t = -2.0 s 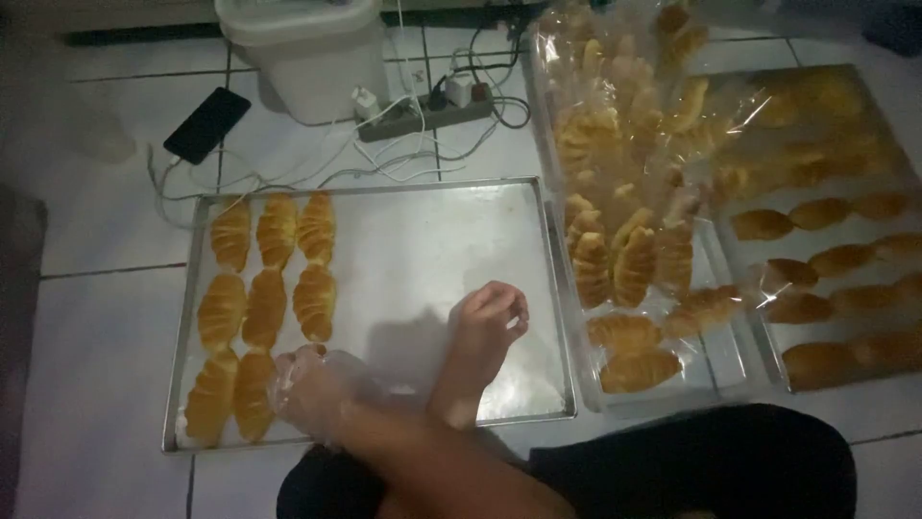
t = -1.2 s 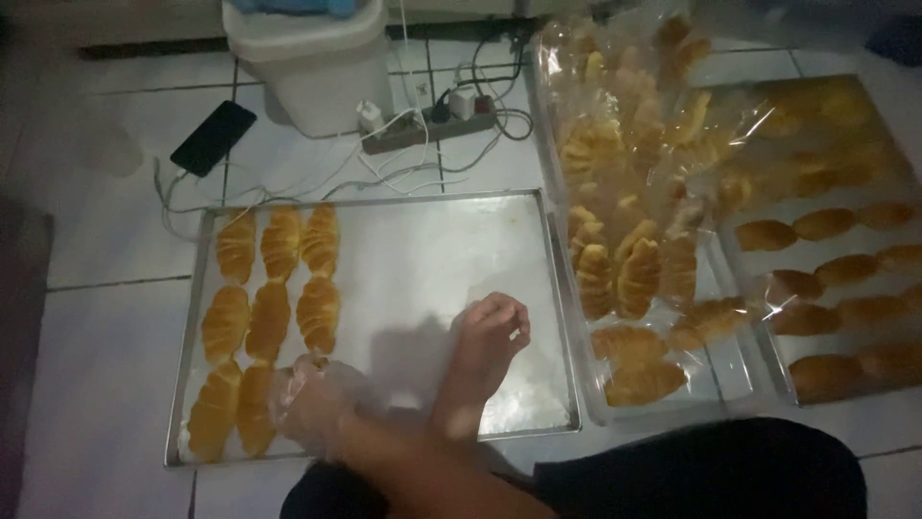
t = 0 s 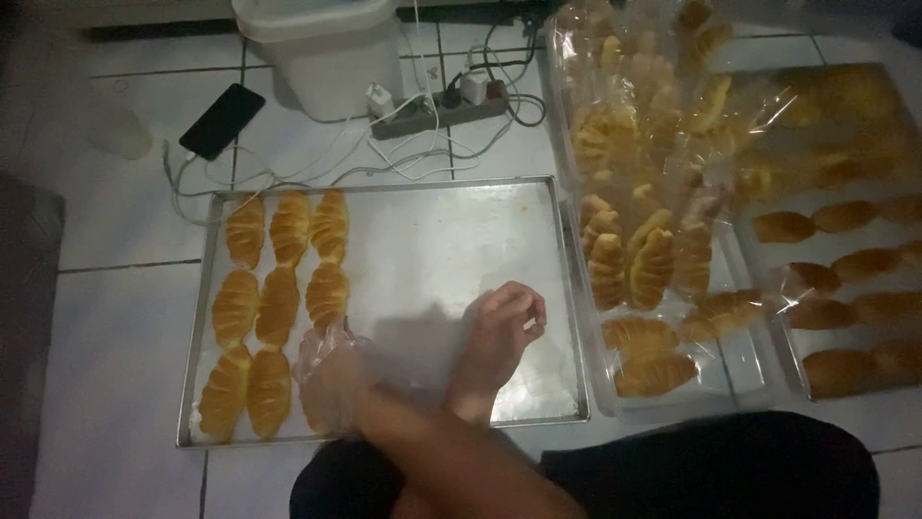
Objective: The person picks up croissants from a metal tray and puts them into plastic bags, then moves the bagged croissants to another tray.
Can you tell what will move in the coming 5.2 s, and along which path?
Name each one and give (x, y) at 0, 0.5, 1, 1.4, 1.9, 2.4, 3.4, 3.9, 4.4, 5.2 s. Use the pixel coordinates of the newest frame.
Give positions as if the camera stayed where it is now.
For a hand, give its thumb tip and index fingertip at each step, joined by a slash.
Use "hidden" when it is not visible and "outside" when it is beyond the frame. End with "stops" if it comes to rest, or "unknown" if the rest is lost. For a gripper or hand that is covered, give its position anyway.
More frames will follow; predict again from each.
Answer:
ridged golden croissant: (320, 396) (318, 398) (323, 398) (324, 401) (314, 408) (302, 382) (724, 335) (710, 338) (698, 322) (692, 306)
single clear plastic bag: hidden hidden hidden hidden (580, 330) (602, 354) (593, 387) (596, 384) (586, 385) (569, 380)
left hand: (531, 294)/(536, 312) (533, 296)/(541, 302) (535, 296)/(546, 305) (560, 305)/(567, 307) (563, 328)/(578, 313) (586, 340)/(596, 346) (599, 358)/(596, 362) (597, 339)/(596, 352) (603, 350)/(598, 356) (569, 370)/(583, 341)
right hand: (312, 387)/(321, 378) (325, 378)/(320, 372) (329, 374)/(330, 366) (331, 372)/(342, 371) (321, 412)/(330, 391) (310, 401)/(316, 380) (748, 344)/(731, 325) (740, 341)/(716, 319) (715, 341)/(705, 302) (723, 306)/(697, 280)

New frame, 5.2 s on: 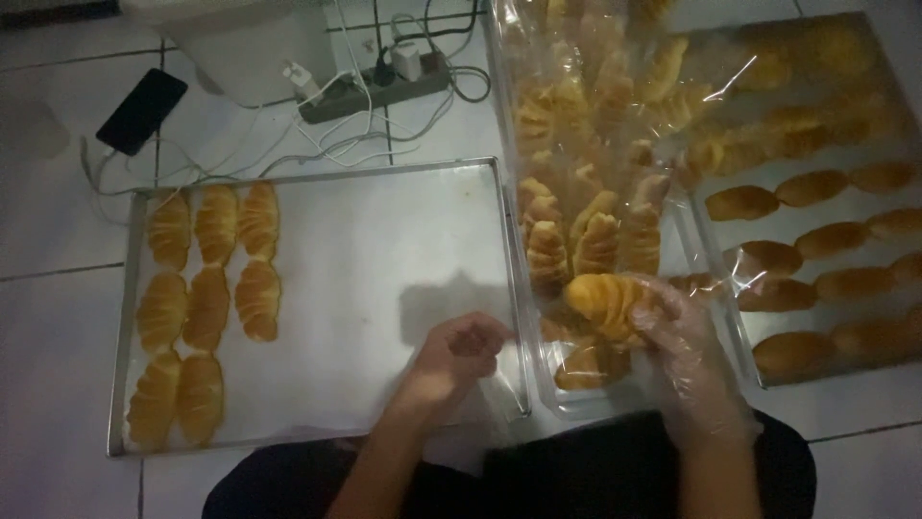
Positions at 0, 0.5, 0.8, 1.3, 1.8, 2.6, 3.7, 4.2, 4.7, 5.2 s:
ridged golden croissant: (612, 304) (620, 297) (624, 287) (620, 299) (624, 313) (629, 313) (618, 346) (612, 362) (583, 369) (571, 354)
single clear plastic bag: (493, 382) (505, 351) (502, 360) (522, 374) (523, 379) (505, 393) (516, 403) (522, 408) (535, 409) (541, 401)
left hand: (495, 371)/(507, 341) (505, 342)/(477, 310) (508, 338)/(469, 316) (523, 356)/(519, 348) (521, 373)/(513, 365) (511, 353)/(504, 354) (537, 395)/(532, 392) (535, 407)/(534, 399) (541, 412)/(543, 402) (552, 402)/(556, 387)
right hand: (639, 306)/(622, 274) (645, 300)/(635, 270) (633, 320)/(651, 269) (645, 303)/(631, 272) (634, 319)/(628, 279) (648, 321)/(637, 282) (619, 366)/(621, 318) (618, 379)/(606, 332) (587, 379)/(574, 344) (572, 362)/(562, 324)

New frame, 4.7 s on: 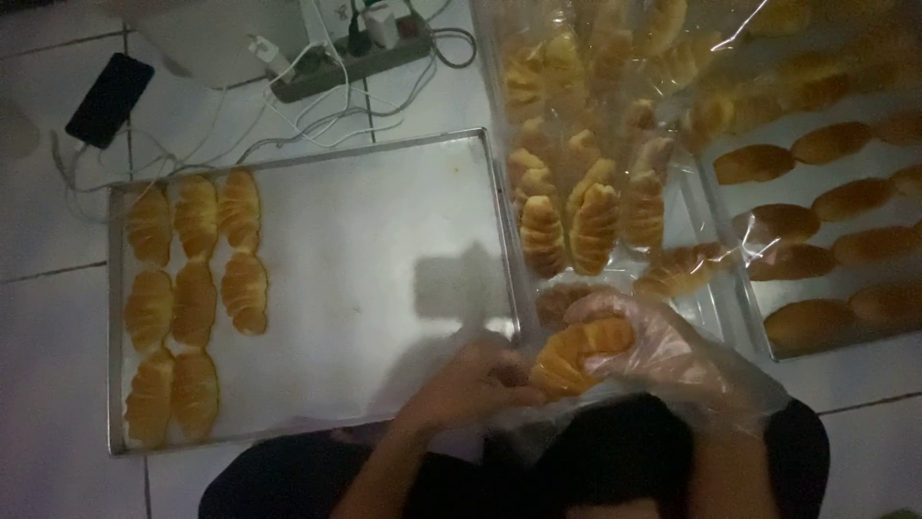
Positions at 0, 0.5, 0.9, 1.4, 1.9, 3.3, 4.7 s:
ridged golden croissant: (581, 355) (568, 340) (575, 354) (552, 338) (534, 371) (525, 334) (550, 323)
single clear plastic bag: (533, 396) (538, 389) (542, 392) (542, 377) (534, 388) (543, 350) (557, 314)
left hand: (538, 400)/(542, 389) (548, 392)/(554, 374) (545, 398)/(557, 379) (546, 376)/(553, 361) (536, 368)/(529, 363) (542, 373)/(528, 325) (553, 306)/(536, 293)
right hand: (584, 366)/(571, 329) (567, 349)/(558, 308) (577, 365)/(565, 328) (579, 314)/(572, 285) (550, 336)/(528, 321) (564, 338)/(560, 337) (697, 287)/(689, 263)

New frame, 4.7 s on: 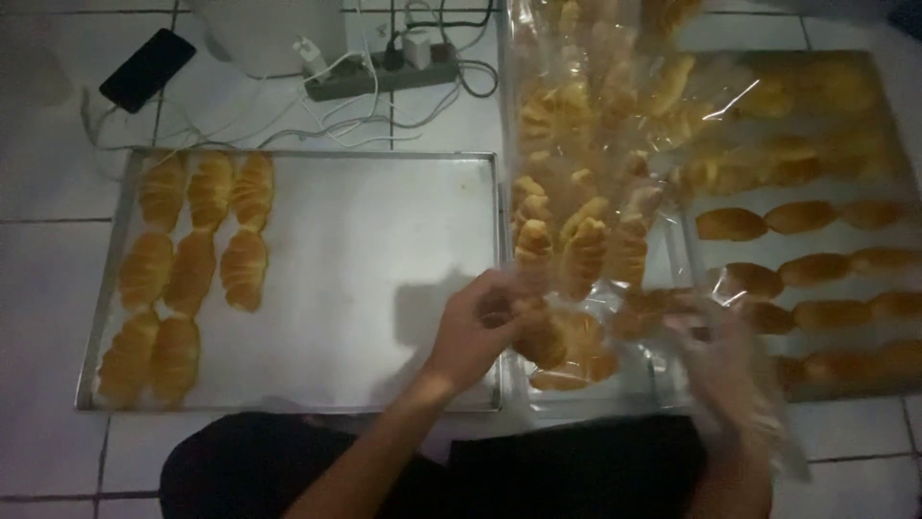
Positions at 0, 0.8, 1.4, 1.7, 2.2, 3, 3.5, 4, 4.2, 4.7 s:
ridged golden croissant: (537, 332) (620, 258) (632, 251) (640, 253) (638, 256) (634, 262) (629, 260) (625, 267) (630, 261) (631, 241)
single clear plastic bag: (545, 324) (624, 243) (635, 236) (640, 239) (638, 244) (635, 253) (631, 251) (626, 259) (631, 254) (635, 229)
left hand: (543, 316)/(528, 303) (656, 247)/(640, 235) (661, 238)/(653, 223) (660, 240)/(653, 230) (693, 223)/(671, 199) (633, 174)/(647, 159) (652, 182)/(652, 186) (666, 186)/(665, 162) (646, 202)/(651, 173) (647, 270)/(652, 258)
right hand: (673, 322)/(668, 301) (635, 316)/(631, 314) (637, 313)/(633, 313) (628, 307)/(628, 311) (610, 320)/(623, 330) (600, 301)/(613, 301) (624, 283)/(645, 266) (598, 279)/(659, 237) (608, 267)/(654, 234) (616, 263)/(666, 239)

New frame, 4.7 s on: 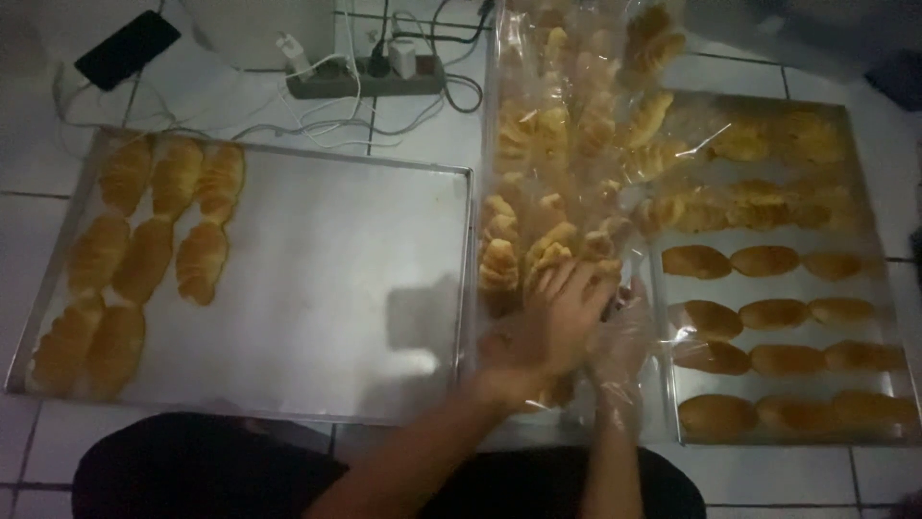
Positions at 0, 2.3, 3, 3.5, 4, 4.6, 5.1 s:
ridged golden croissant: (599, 271) (595, 302) stops
single clear plastic bag: (604, 259) (599, 290) stops
right hand: (576, 293)/(628, 273) outside outside outside outside outside outside

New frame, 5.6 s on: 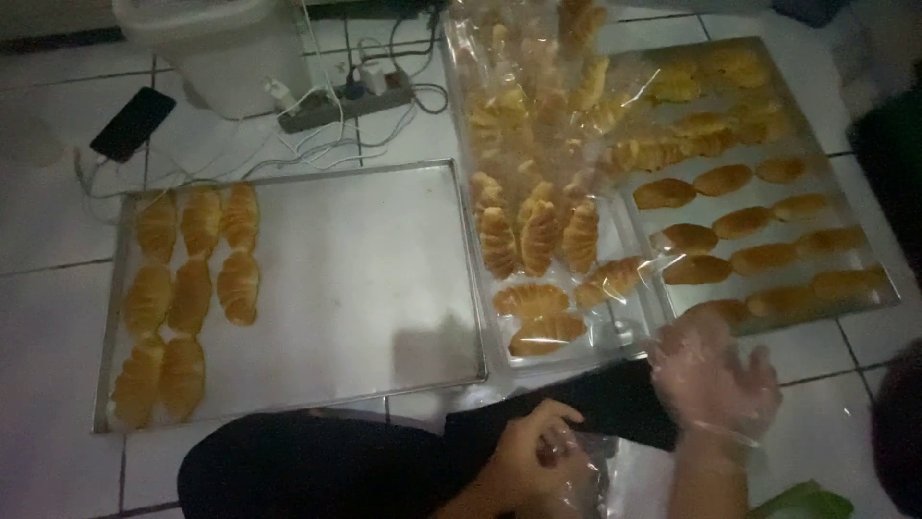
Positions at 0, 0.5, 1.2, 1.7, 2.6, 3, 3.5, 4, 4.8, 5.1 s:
stack of plastic bags: (622, 479) (624, 472) (622, 466) (620, 463) (642, 473) (635, 467) (645, 471) (646, 470) stops
left hand: (589, 465)/(584, 427) (581, 454)/(554, 448) (579, 473)/(572, 460) (575, 472)/(563, 463) (603, 483)/(610, 487) (584, 470)/(593, 487) (602, 481)/(605, 478) (617, 470)/(610, 485) (612, 472)/(587, 474) (627, 483)/(605, 485)
right hand: (761, 354)/(727, 340) (765, 328)/(723, 317) (753, 329)/(714, 307) (751, 332)/(698, 294) (755, 335)/(701, 298) (755, 330)/(701, 290) (761, 328)/(720, 298) (758, 330)/(725, 306) (756, 330)/(711, 297) (760, 331)/(716, 300)

